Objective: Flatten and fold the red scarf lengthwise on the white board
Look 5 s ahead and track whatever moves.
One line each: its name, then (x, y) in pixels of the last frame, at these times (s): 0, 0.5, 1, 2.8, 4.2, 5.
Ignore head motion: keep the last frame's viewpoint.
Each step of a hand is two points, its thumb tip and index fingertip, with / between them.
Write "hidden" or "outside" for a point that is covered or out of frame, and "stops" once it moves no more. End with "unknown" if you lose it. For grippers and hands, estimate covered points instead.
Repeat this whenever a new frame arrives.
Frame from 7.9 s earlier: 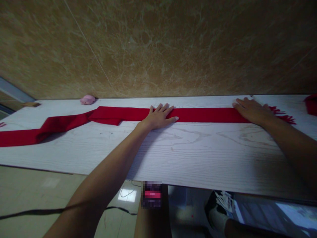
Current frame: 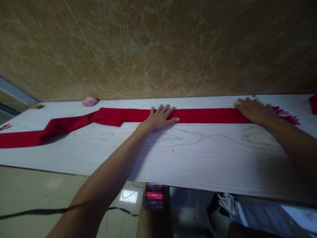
right hand: (234, 102)/(235, 100) (234, 103)/(235, 101) (234, 102)/(235, 101) (234, 102)/(235, 101) (226, 95)/(228, 92) (180, 116)/(179, 108)

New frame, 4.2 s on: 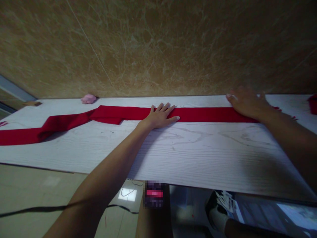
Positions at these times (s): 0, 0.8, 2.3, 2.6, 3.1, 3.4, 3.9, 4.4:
long red fringed scarf: hidden (133, 114) (135, 113) (135, 113) (135, 114) (135, 114) (137, 115) (165, 123)
right hand: (227, 94)/(229, 91) (180, 115)/(179, 106) (179, 114)/(177, 106) (179, 114)/(177, 106) (178, 114)/(177, 106) (178, 115)/(176, 107) (183, 116)/(181, 108) (218, 123)/(211, 114)

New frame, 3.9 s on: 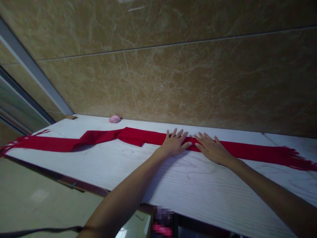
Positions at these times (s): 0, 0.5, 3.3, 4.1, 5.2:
long red fringed scarf: (155, 138) (178, 149) (156, 151) (153, 148) (154, 148)
left hand: (192, 143)/(188, 133) (179, 136)/(177, 130) unknown
right hand: (196, 145)/(194, 136) (231, 157)/(223, 146) (241, 163)/(232, 151) (240, 162)/(231, 149) (179, 151)/(177, 140)

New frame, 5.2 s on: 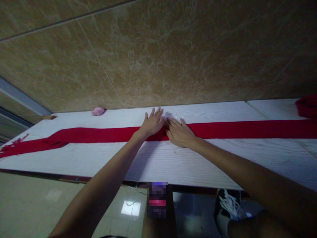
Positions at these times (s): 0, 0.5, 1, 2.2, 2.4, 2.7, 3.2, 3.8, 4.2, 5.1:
left hand: (163, 118)/(165, 112) (157, 108)/(161, 107) (156, 112)/(157, 111) (160, 115)/(160, 111) (160, 114)/(160, 112) (160, 114)/(160, 112) (161, 113)/(161, 112) (160, 114)/(159, 114) stops
right hand: (166, 131)/(164, 122) (166, 131)/(165, 122) (160, 141)/(159, 129) (164, 149)/(161, 136) (165, 151)/(161, 137) (169, 150)/(164, 136) (176, 146)/(170, 134) (180, 143)/(175, 131) (182, 142)/(177, 130) (190, 133)/(185, 122)

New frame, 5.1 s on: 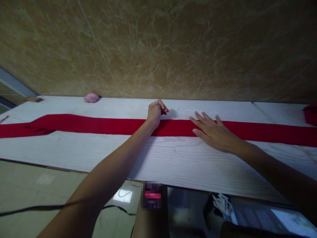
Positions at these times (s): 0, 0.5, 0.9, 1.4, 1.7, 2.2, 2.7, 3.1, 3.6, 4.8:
long red fringed scarf: (136, 127) (145, 127) (141, 128) (139, 130) (133, 131) (133, 133) (136, 135) (134, 135) (138, 136) (143, 136)
left hand: (162, 110)/(163, 109) (191, 124)/(192, 114) (193, 132)/(191, 121) (196, 139)/(192, 125) (196, 142)/(192, 126) (109, 125)/(114, 119) (100, 131)/(102, 123) (100, 130)/(99, 121) (131, 133)/(133, 122) (140, 124)/(142, 114)
right hand: (192, 131)/(187, 119) (205, 119)/(199, 109) (218, 123)/(214, 115) (219, 127)/(213, 118) (217, 129)/(211, 119) (223, 137)/(216, 125) (221, 135)/(218, 122) (222, 135)/(219, 122) (236, 134)/(227, 122) unknown

